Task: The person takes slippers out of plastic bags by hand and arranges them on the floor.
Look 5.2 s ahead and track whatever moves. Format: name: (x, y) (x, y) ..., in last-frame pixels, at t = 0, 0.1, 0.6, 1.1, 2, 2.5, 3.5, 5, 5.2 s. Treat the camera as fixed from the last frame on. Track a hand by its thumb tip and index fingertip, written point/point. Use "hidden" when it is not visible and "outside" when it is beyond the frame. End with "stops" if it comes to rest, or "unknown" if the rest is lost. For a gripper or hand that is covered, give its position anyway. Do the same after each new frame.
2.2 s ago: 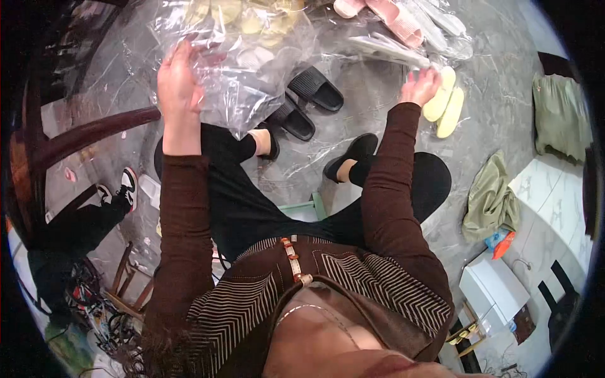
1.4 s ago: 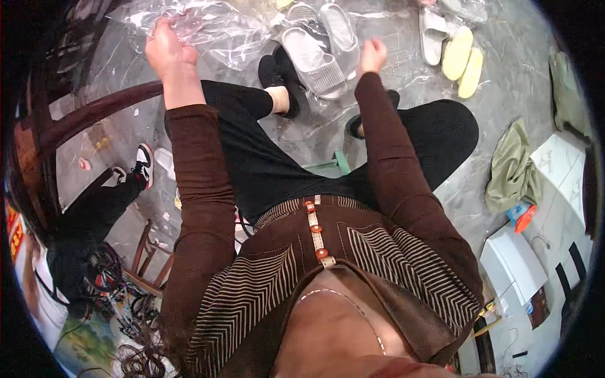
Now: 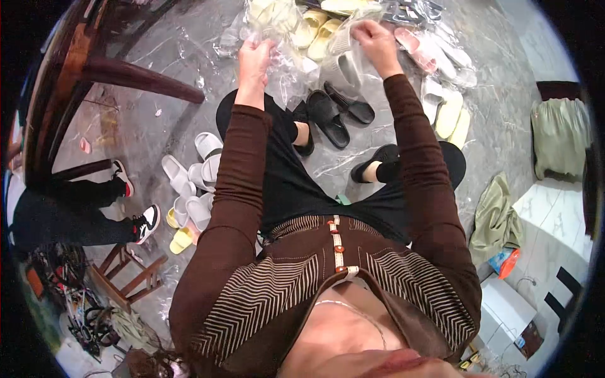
clear plastic bag: (274, 47) (272, 47) (264, 47) (326, 83) (471, 187) (429, 219) (437, 217) hidden hidden
clear plastic bag: (346, 55) (343, 48) (348, 60) (371, 92) (469, 201) (428, 220) (437, 219) hidden hidden
white ribbed slipper: (340, 71) (341, 60) (339, 66) (347, 73) (362, 86) stops
white ribbed slipper: (348, 52) (353, 46) (374, 57) (380, 64) (390, 76) stops
left hand: (272, 42)/(267, 34) (272, 41)/(264, 32) (267, 40)/(257, 30) (319, 72)/(302, 50) (404, 158)/(416, 141) (371, 136)/(376, 123) (357, 103)/(360, 92) (345, 34)/(340, 31) (347, 35)/(343, 32)
right hand: (358, 29)/(358, 28) (351, 24)/(350, 23) (365, 16)/(366, 16) (382, 80)/(382, 70) (501, 198)/(504, 195) (421, 251)/(421, 246) (437, 229)/(436, 227) (426, 133)/(425, 134) (424, 125)/(422, 128)

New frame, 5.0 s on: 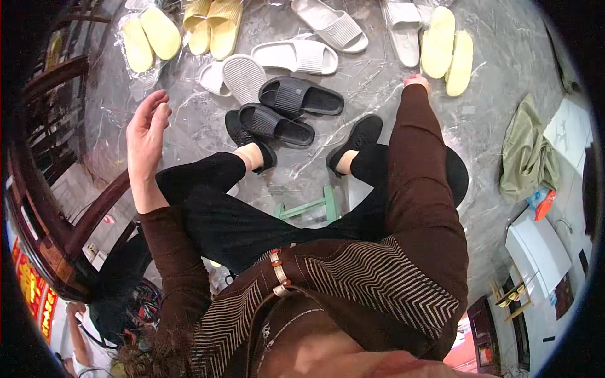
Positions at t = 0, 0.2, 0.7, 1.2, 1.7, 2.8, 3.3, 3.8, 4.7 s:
pair of yellow slippers: (447, 52) (447, 56) (445, 63) (341, 109) (262, 189) (289, 111) (305, 115) (319, 101) (290, 82)
clear plastic bag: (447, 52) (447, 56) (445, 63) (343, 107) (251, 219) (273, 166) (292, 147) (302, 139) (272, 111)
clear plastic bag: (405, 30) (405, 30) (406, 26) (367, 36) (238, 143) (232, 147) (236, 135) (230, 156) (229, 135)
white ribbed slipper: (404, 32) (404, 32) (401, 30) (367, 32) (231, 139) (225, 143) (221, 129) (206, 151) (209, 136)
white ribbed slipper: hidden hidden (427, 16) (382, 38) (266, 122) (253, 127) (259, 132) (247, 151) (253, 121)
left hand: (164, 105)/(163, 93) (165, 106)/(165, 93) (160, 111)/(160, 96) (168, 134)/(164, 113) (219, 185)/(225, 155) (239, 174)/(245, 166) (217, 162)/(224, 155) (202, 180)/(185, 178) (225, 151)/(224, 139)
right hand: (412, 76)/(411, 77) (403, 72)/(403, 76) (393, 66)/(398, 69) (351, 55)/(351, 55) (221, 184)/(220, 182) (261, 188)/(258, 175) (293, 153)/(298, 146) (308, 174)/(303, 154) (218, 168)/(211, 148)

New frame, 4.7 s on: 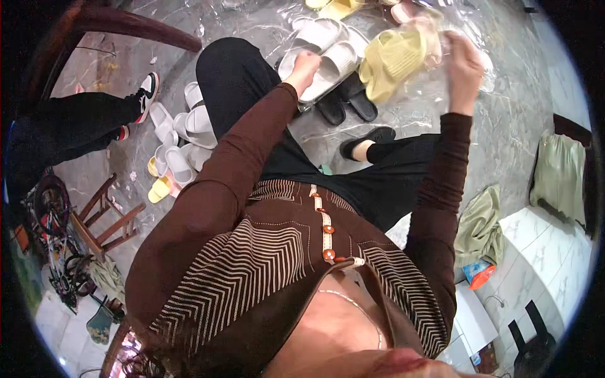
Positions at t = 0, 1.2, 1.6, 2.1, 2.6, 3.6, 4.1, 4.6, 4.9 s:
pair of yellow slippers: (394, 59) (371, 40) stops
clear plastic bag: (421, 52) (443, 69) (401, 41) (375, 52) (410, 33) (421, 217) (418, 240) (422, 220) (422, 220)
clear plastic bag: (323, 57) (323, 61) (345, 67) (342, 62) (387, 35) (421, 217) (418, 240) (422, 220) (422, 220)
white ribbed slipper: (310, 45) (309, 51) (343, 50) (325, 51) (327, 47) (348, 71) (347, 68) (348, 68) (342, 60)
white ribbed slipper: (335, 66) (330, 72) (350, 78) (346, 81) (349, 58) (366, 88) stops
left hand: (319, 61)/(316, 56) (338, 23)/(342, 22) (340, 39)/(349, 38) (321, 26)/(325, 2) (324, 68)/(321, 65) (318, 87)/(315, 88) (321, 84)/(318, 86) (319, 87)/(318, 88) (328, 80)/(323, 82)
right hand: (440, 38)/(434, 33) (463, 81)/(461, 75) (399, 55)/(396, 44) (369, 58)/(370, 55) (436, 13)/(433, 11) (393, 241)/(395, 233) (389, 269)/(390, 264) (364, 213)/(366, 219) (366, 220)/(370, 224)

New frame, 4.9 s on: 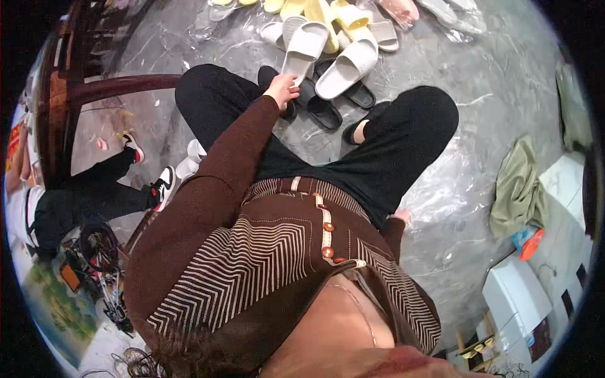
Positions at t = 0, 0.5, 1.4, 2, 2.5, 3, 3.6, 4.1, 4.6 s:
pair of white ribbed slippers: (282, 33) (282, 33) (312, 13) outside hidden hidden hidden hidden hidden
white ribbed slipper: (303, 51) (303, 51) (314, 55) (214, 58) hidden hidden hidden hidden hidden
white ribbed slipper: (347, 69) (347, 69) (349, 89) (359, 64) hidden hidden hidden hidden hidden
black slipper: (355, 92) (355, 92) hidden hidden (164, 44) hidden (187, 11) stops
black slipper: (320, 107) (320, 107) hidden hidden (75, 129) hidden (185, 41) stops
left hand: (297, 74)/(296, 78) (299, 59)/(278, 49) (303, 51)/(305, 34) (193, 69)/(220, 35) unknown
right hand: (388, 204)/(395, 207) (431, 59)/(439, 59) (352, 71)/(345, 69) (352, 20)/(338, 18) unknown

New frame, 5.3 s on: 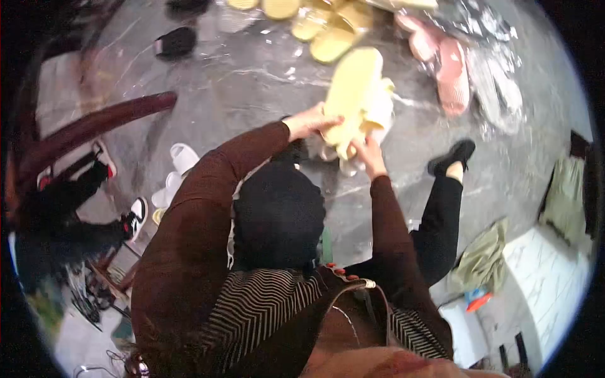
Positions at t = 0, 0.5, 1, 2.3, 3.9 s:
left hand: (344, 119)/(347, 113) (377, 340)/(520, 87) unknown
right hand: (354, 139)/(359, 134) (399, 263)/(468, 229) unknown

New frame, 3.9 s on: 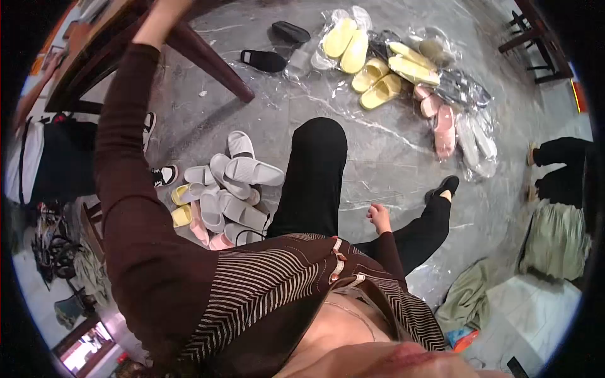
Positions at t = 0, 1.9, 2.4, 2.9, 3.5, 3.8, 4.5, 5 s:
black slipper: (290, 32) (290, 32) (290, 32) (290, 32) (309, 68) (333, 95) (428, 226) hidden
black slipper: (264, 60) (264, 60) (264, 60) (264, 60) (284, 68) (304, 94) (420, 259) outside
bagged yellow slippers: (376, 83) (419, 175) stops
bagged yellow slippers: (347, 44) (347, 44) (378, 82) (359, 186) stops
bagged yellow slippers with labels: (412, 65) (412, 65) (410, 84) (383, 143) (386, 144) (391, 153) (396, 172) (396, 172)
left hand: outside (371, 121)/(369, 122) (378, 75)/(369, 65) (358, 98)/(356, 98) (316, 100)/(316, 99) (329, 108)/(329, 105) (440, 231)/(431, 226) unknown
right hand: (370, 208)/(369, 204) (433, 173)/(434, 174) (421, 106)/(432, 98) (406, 176)/(408, 172) (415, 178)/(423, 167) (404, 196)/(412, 185) (395, 205)/(396, 201) (396, 207)/(396, 204)

